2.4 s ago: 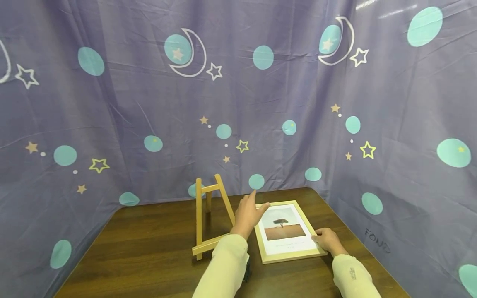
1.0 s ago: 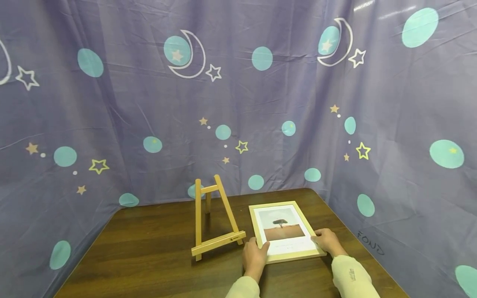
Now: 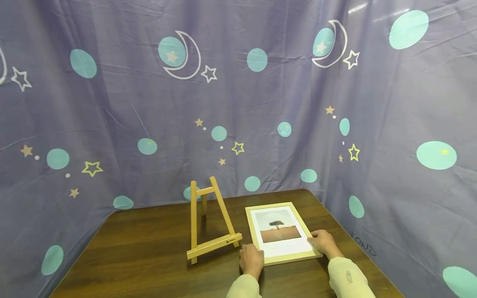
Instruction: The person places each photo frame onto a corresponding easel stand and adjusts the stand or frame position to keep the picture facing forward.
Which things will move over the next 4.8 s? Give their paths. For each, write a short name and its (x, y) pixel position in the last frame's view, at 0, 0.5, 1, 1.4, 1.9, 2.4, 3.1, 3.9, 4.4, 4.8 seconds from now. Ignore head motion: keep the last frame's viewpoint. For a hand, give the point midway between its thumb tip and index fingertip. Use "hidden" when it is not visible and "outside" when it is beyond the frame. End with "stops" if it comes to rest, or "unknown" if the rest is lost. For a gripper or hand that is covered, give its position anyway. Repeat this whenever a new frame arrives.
wooden photo frame with tree picture: (280, 231) (281, 231) (284, 224) (284, 212) (281, 197) (278, 187) (269, 180) (254, 185) (245, 185) (253, 179)
left hand: (255, 252) (254, 251) (256, 241) (255, 231) (249, 214) (244, 208) (233, 202) (218, 211) (210, 213) (217, 210)
right hand: (303, 238) (304, 239) (307, 233) (308, 224) (304, 212) (302, 202) (294, 196) (281, 197) (274, 195) (281, 189)

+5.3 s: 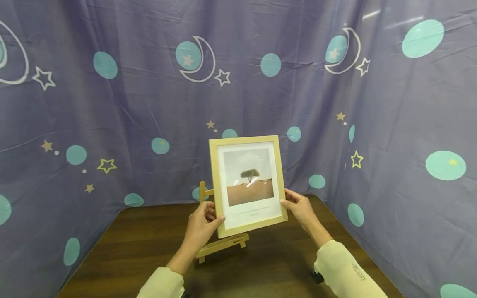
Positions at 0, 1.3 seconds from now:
wooden photo frame with tree picture: (249, 185) (220, 201)
left hand: (215, 212) (188, 229)
right hand: (276, 195) (246, 207)

